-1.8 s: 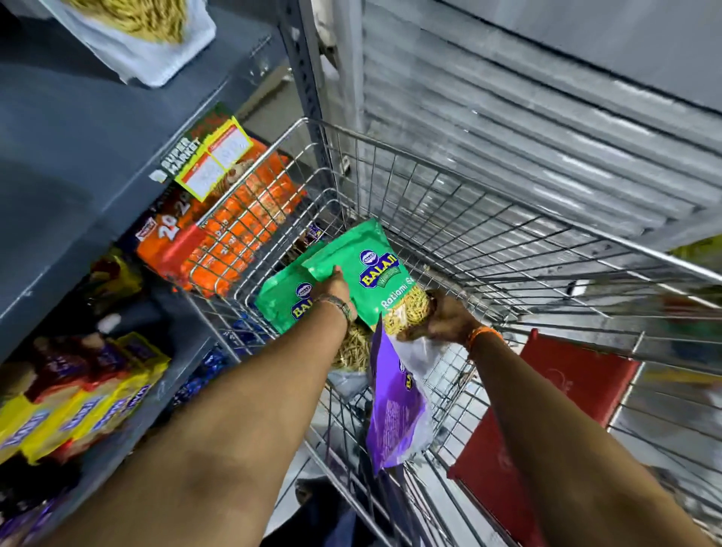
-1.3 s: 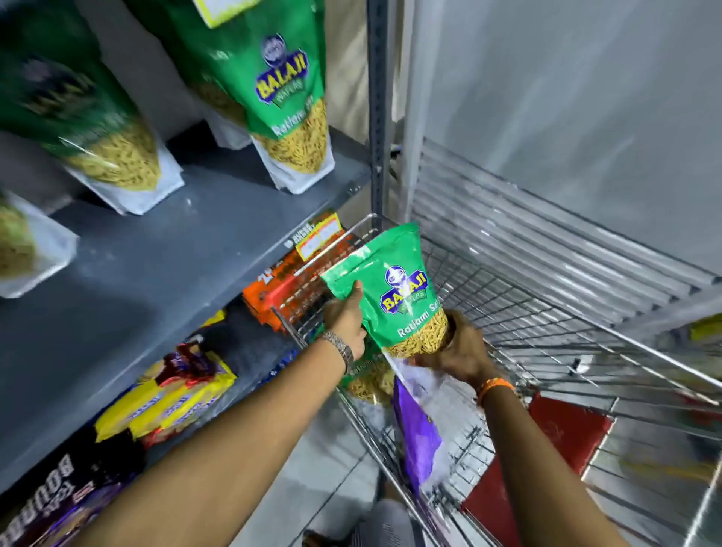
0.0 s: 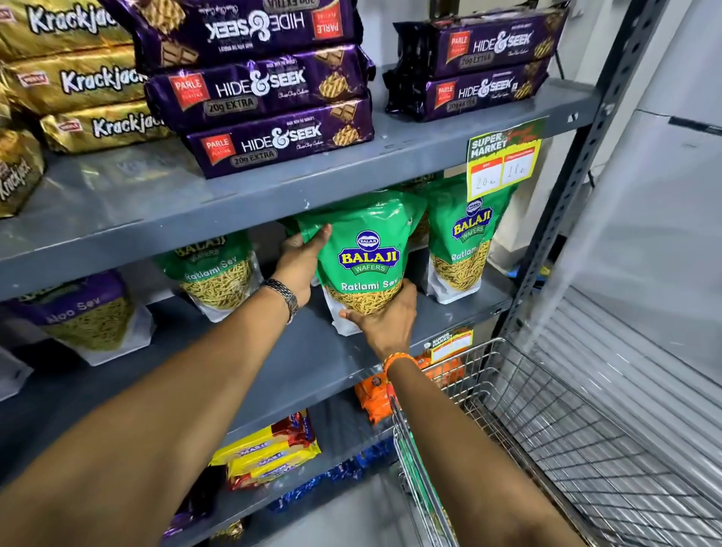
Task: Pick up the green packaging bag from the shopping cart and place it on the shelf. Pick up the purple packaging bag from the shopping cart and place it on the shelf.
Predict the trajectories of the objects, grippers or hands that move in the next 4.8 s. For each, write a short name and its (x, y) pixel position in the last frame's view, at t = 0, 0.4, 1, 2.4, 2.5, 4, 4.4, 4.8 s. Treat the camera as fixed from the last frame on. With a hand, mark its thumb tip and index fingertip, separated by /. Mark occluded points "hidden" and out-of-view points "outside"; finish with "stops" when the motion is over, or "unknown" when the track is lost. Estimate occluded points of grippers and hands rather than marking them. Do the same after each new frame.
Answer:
purple Balaji Aloo Sev bag: outside outside outside (568, 505) (560, 485) outside outside outside
left hand: (330, 230)/(335, 230) (329, 259)/(318, 248) (512, 502)/(512, 470) (532, 459)/(504, 456) (516, 434)/(497, 441) outside outside (108, 412)/(95, 390)
right hand: (339, 312)/(391, 283) (385, 317)/(443, 282) outside (665, 506)/outside (647, 467)/(696, 494) (43, 314)/(33, 306) (50, 329)/(56, 300) (265, 362)/(269, 326)

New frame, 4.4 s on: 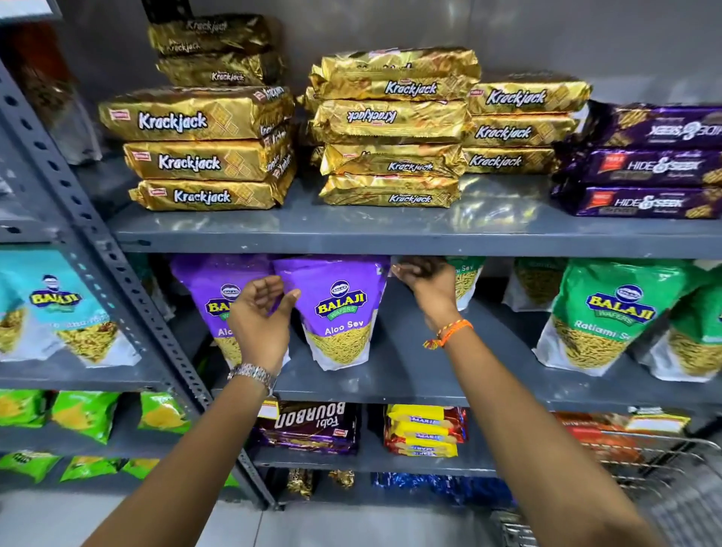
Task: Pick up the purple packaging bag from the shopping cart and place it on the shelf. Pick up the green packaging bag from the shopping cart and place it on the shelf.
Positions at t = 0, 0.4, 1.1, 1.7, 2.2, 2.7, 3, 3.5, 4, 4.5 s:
green Balaji Ratlami Sev bag: outside outside outside outside outside outside outside (613, 422) (475, 318) (466, 314)
left hand: (299, 294)/(283, 281) (433, 341)/(428, 324) (702, 511)/(697, 514) (606, 521)/(606, 527) (597, 522)/(576, 513) (670, 540)/(632, 534) (711, 521)/(692, 521) (601, 372)/(584, 369) (471, 289)/(453, 285) (444, 268)/(444, 257)
right hand: (395, 275)/(406, 258) (530, 354)/(535, 329) outside outside outside outside outside (641, 491)/(628, 444) (480, 364)/(482, 331) (506, 285)/(507, 282)

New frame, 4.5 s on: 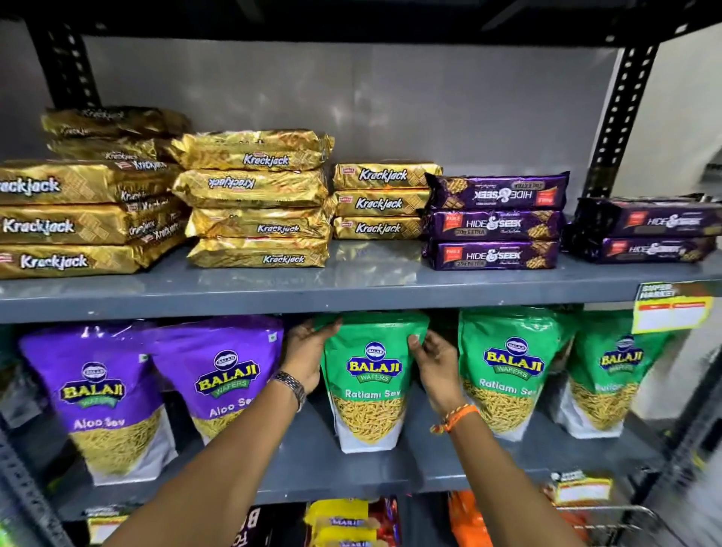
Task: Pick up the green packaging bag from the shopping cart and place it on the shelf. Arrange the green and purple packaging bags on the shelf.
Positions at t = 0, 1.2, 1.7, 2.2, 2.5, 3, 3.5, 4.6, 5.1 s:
green Balaji Ratlami Sev bag: (508, 372) (493, 377) stops
purple Balaji Aloo Sev bag: (223, 378) (223, 378) (223, 378) (223, 378) (223, 378) (223, 378) (223, 378) (248, 380) (246, 381)
left hand: (341, 331)/(340, 320) (374, 432)/(346, 401) (373, 433)/(345, 400) (375, 434)/(348, 400) (375, 433)/(350, 398) (371, 427)/(334, 388) (207, 435)/(194, 425) (253, 436)/(232, 400) (253, 438)/(231, 399)
right hand: (407, 346)/(406, 342) (498, 427)/(501, 398) (503, 427)/(505, 398) (502, 427)/(506, 399) (502, 428)/(505, 399) (508, 419)/(539, 398) (272, 438)/(289, 405) (329, 431)/(405, 407) (338, 433)/(409, 404)

